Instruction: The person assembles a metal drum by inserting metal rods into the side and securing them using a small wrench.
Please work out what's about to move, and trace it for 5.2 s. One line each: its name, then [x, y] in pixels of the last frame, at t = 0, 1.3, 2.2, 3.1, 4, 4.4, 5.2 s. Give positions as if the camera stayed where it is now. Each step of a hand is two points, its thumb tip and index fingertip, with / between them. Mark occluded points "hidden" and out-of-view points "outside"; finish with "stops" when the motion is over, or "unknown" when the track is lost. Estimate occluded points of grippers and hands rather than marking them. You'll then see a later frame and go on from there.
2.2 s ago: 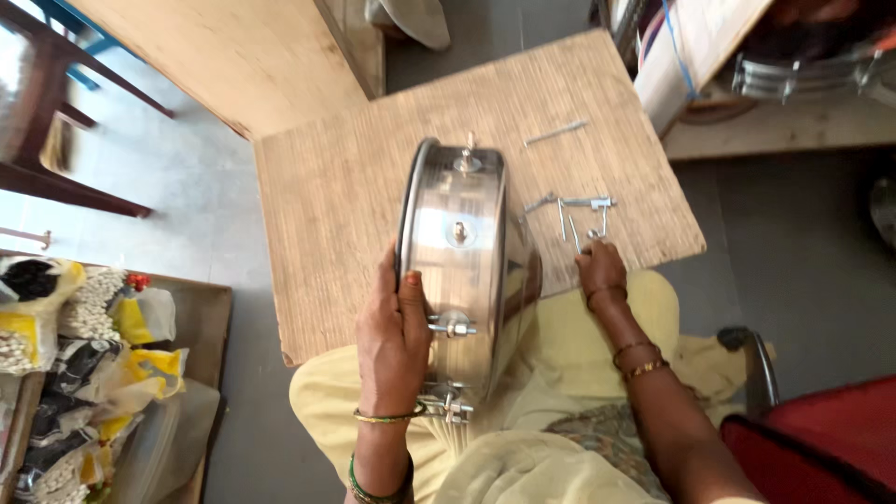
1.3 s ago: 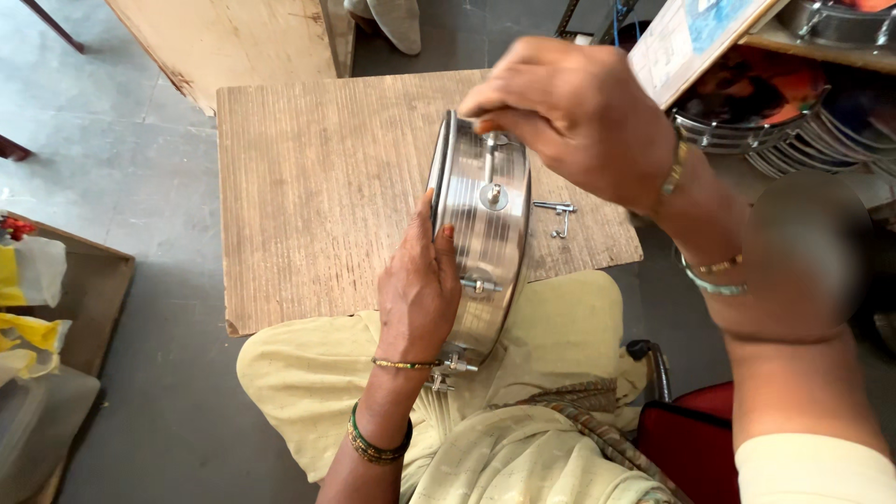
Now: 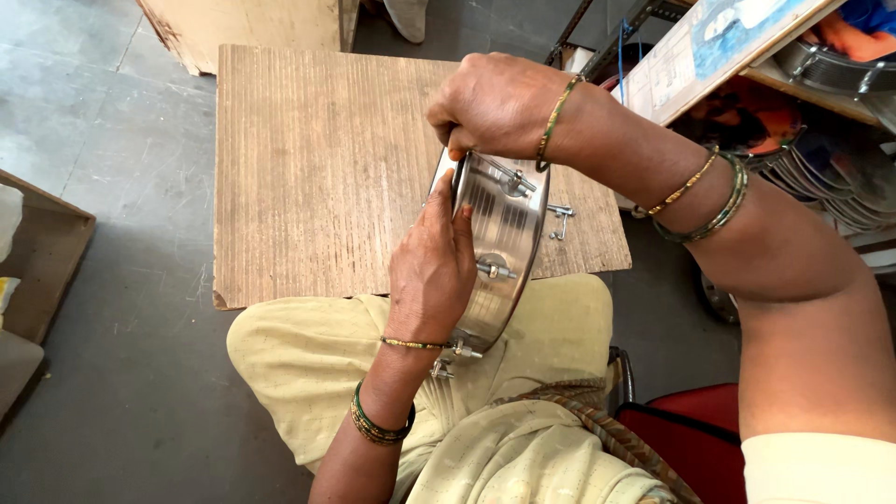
steel drum: [490, 245] [505, 223] [497, 211] [498, 219] [499, 218] [504, 219] [510, 228]
hooked metal tension rod: [493, 165] [489, 188] [452, 189] [475, 190] [486, 194] [496, 197] [499, 193]
small metal nut: [553, 235] [553, 235] [579, 217] [574, 196] [542, 191] [548, 192] [554, 192]
left hand: [464, 208]/[447, 169] [479, 199]/[464, 144] [444, 191]/[426, 147] [457, 191]/[438, 143] [460, 199]/[438, 146] [465, 202]/[441, 153] [467, 193]/[447, 148]
right hand: [453, 151]/[459, 142] [522, 200]/[535, 186] [561, 222]/[562, 222] [557, 208]/[561, 190] [528, 202]/[528, 184] [536, 195]/[532, 187] [535, 199]/[540, 184]

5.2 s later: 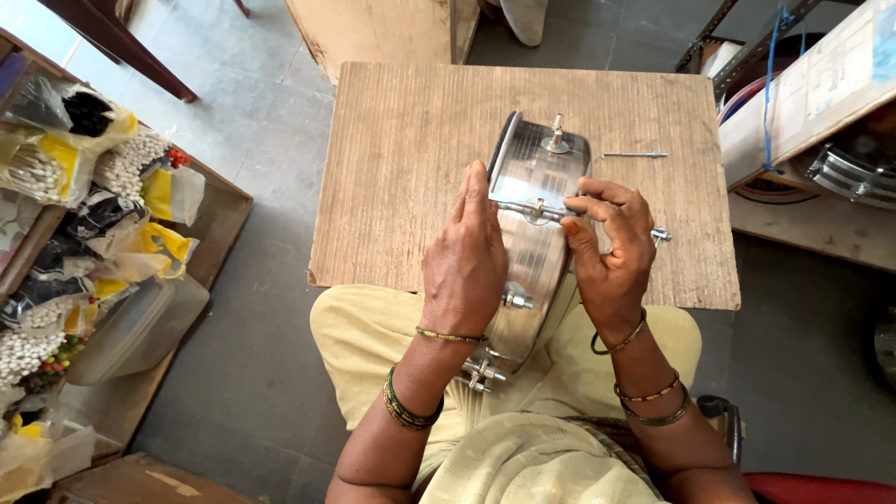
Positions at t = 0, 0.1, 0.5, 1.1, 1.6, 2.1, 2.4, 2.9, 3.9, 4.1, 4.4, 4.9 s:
right hand: [561, 218]/[570, 202] [564, 221]/[571, 205] [569, 217]/[576, 205] [570, 211]/[574, 200] [565, 214]/[570, 204] [567, 213]/[573, 202] [558, 220]/[569, 208] [557, 215]/[566, 203] [633, 253]/[581, 195] [622, 255]/[579, 199] [621, 260]/[579, 209] [630, 263]/[589, 207]

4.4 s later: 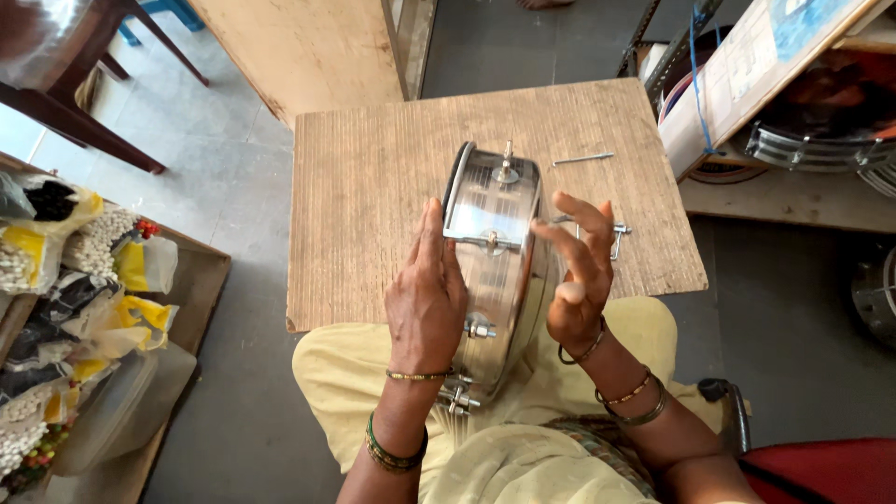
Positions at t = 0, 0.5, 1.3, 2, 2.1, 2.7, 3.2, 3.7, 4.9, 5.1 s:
steel drum: [491, 273] [494, 275] [495, 275] [497, 272] [495, 274] [475, 285] [479, 285] [480, 281] [495, 282] [498, 282]
right hand: [564, 273]/[525, 230] [572, 274]/[534, 226] [558, 271]/[527, 232] [512, 241]/[516, 239] [509, 236]/[512, 235] [509, 247]/[521, 238] [507, 235]/[520, 238] [506, 240]/[518, 232] [514, 229]/[520, 227] [517, 233]/[518, 228]

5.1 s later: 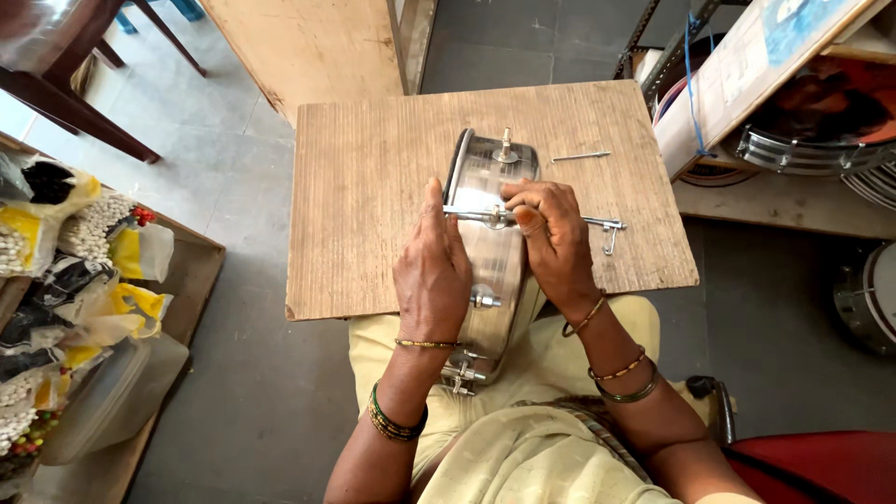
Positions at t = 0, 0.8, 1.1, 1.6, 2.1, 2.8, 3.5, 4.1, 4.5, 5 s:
left hand: [454, 219]/[428, 177] [446, 222]/[420, 176] [444, 225]/[416, 182] [451, 224]/[422, 181] [463, 230]/[432, 200] [470, 235]/[425, 193] [466, 234]/[431, 192] [467, 239]/[428, 192] [467, 235]/[431, 189] [473, 241]/[447, 198]
right hand: [510, 209]/[511, 205] [499, 209]/[505, 203] [495, 219]/[502, 208] [499, 215]/[507, 206] [512, 217]/[520, 208] [513, 214]/[517, 209] [507, 215]/[517, 203] [515, 215]/[519, 207] [515, 209]/[519, 206] [522, 233]/[528, 218]

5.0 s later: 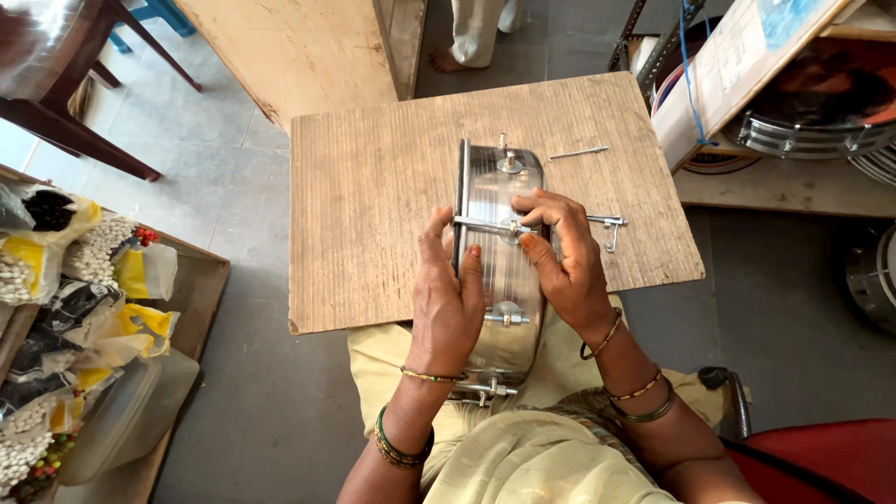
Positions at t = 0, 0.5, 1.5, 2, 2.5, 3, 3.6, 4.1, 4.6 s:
steel drum: [497, 269] [499, 267] [475, 281] [479, 276] [486, 277] [495, 273] [492, 264] stops
left hand: [471, 248]/[443, 206] [473, 248]/[447, 213] [467, 258]/[442, 227] [467, 255]/[441, 221] [471, 261]/[443, 221] [472, 245]/[448, 207] [463, 246]/[437, 206] stops
right hand: [521, 237]/[526, 222] [524, 231]/[529, 220] [508, 250]/[528, 228] [518, 221]/[526, 227] [515, 237]/[525, 228] [519, 221]/[525, 219] [514, 225]/[518, 212] [511, 218]/[518, 212] [520, 238]/[525, 203]

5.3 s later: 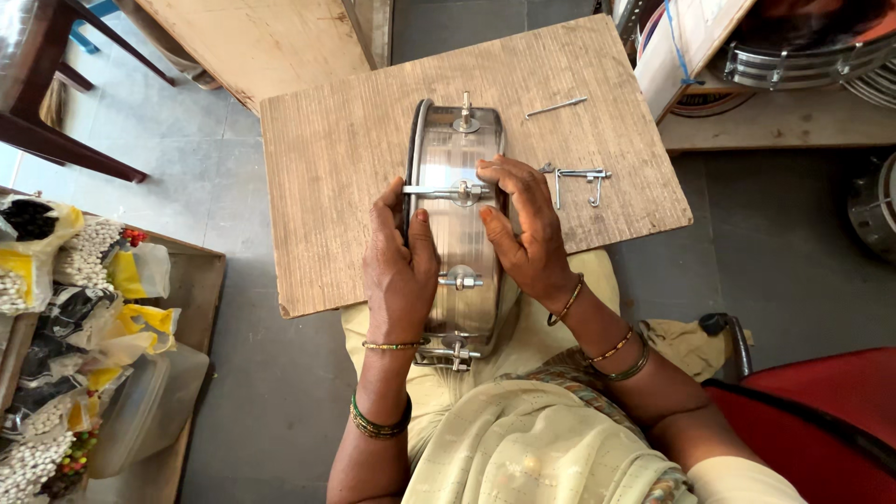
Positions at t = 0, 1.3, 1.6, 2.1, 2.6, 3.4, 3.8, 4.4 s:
steel drum: [459, 232] [460, 256] [463, 259] [463, 205] [472, 188] [500, 184] [494, 182] [466, 185]
hooked metal tension rod: [442, 192] [461, 214] [461, 227] [467, 251] [473, 276] [474, 284] [472, 273] [478, 270]
small metal nut: [477, 192] [482, 212] [481, 226] [486, 249] [487, 276] [491, 290] [489, 275] [500, 269]
left hand: [420, 210]/[398, 178] [419, 185]/[408, 172] [423, 196]/[411, 176] [425, 223]/[403, 183] [442, 213]/[421, 177] [457, 185]/[448, 154] [458, 184]/[440, 158] [443, 198]/[420, 167]
right hand: [484, 210]/[484, 171] [450, 150]/[454, 138] [458, 155]/[462, 150] [454, 163]/[458, 147] [467, 192]/[475, 170] [481, 308]/[497, 284] [479, 285]/[495, 278] [495, 274]/[505, 264]

